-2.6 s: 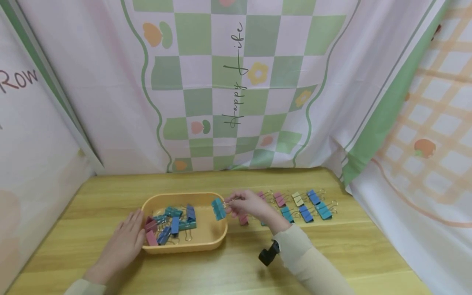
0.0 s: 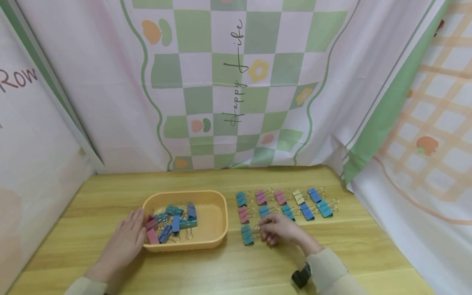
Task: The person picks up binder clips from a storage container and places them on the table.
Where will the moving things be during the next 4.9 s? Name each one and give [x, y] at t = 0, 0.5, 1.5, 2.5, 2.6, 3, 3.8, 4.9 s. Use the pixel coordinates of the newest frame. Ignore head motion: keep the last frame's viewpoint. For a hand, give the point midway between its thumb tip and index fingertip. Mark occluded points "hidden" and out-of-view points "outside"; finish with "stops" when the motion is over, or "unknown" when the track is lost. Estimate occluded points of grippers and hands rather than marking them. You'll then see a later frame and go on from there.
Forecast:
blue binder clip: [176, 224] [176, 224] [176, 224] [176, 224] [176, 224] [176, 224] [174, 225] [186, 208]
right hand: [270, 227] [269, 210] [226, 192] [197, 209] [197, 210] [192, 217] [189, 220] [205, 203]

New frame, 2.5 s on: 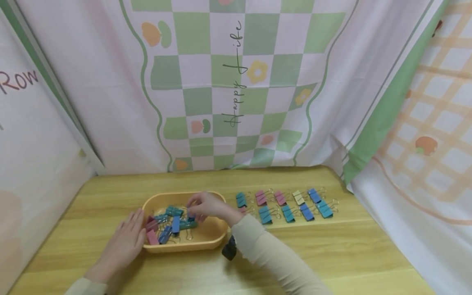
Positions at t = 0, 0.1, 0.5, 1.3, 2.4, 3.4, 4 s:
blue binder clip: [176, 225] [176, 225] [176, 225] [174, 225] [185, 209] [221, 202] [241, 207]
right hand: [197, 210] [196, 211] [192, 218] [189, 221] [205, 203] [242, 197] [262, 203]

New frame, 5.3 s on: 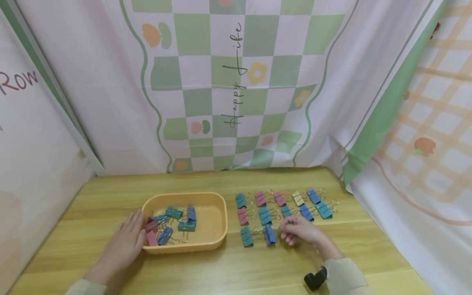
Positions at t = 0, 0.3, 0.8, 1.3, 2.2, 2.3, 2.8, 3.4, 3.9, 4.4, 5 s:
right hand: [290, 229] [290, 231] [291, 231] [291, 230] [270, 191] [262, 186] [223, 184] [198, 198] [193, 207] [194, 219] [198, 213]

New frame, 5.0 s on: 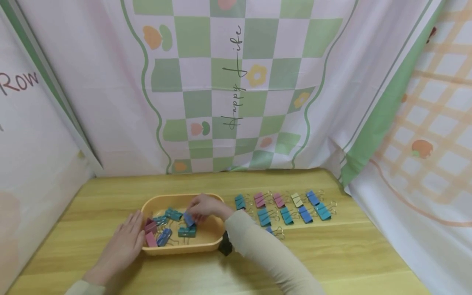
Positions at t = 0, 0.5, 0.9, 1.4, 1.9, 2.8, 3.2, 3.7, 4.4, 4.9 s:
blue binder clip: [189, 219] [193, 213] [203, 211] [224, 207] [250, 202] [282, 216] [290, 222] [291, 231] stops
right hand: [197, 214] [204, 205] [214, 203] [238, 198] [265, 194] [298, 208] [307, 217] [308, 225] [310, 226] [316, 223]

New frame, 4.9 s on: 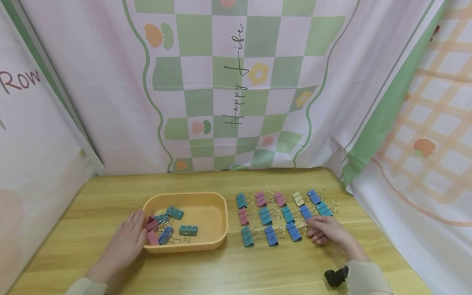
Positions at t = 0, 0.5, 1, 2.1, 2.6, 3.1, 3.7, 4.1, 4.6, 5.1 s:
teal binder clip: [189, 230] [189, 230] [189, 230] [189, 230] [189, 230] [189, 230] [189, 230] [189, 228] [191, 232] [202, 222]
right hand: [317, 222] [315, 203] [286, 187] [220, 201] [203, 216] [196, 227] [191, 237] [192, 237] [196, 226] [207, 212]

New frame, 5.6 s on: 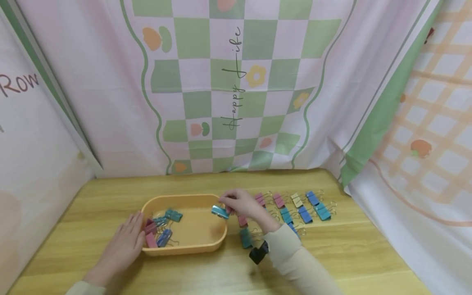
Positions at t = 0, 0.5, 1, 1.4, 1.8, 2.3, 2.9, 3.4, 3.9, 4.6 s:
teal binder clip: [220, 212] [244, 203] [267, 202] [280, 203] [295, 209] [307, 219] [312, 229] [314, 233] stops
right hand: [229, 202] [255, 194] [280, 193] [292, 194] [309, 200] [323, 211] [327, 219] [328, 225] [330, 227] [332, 229]

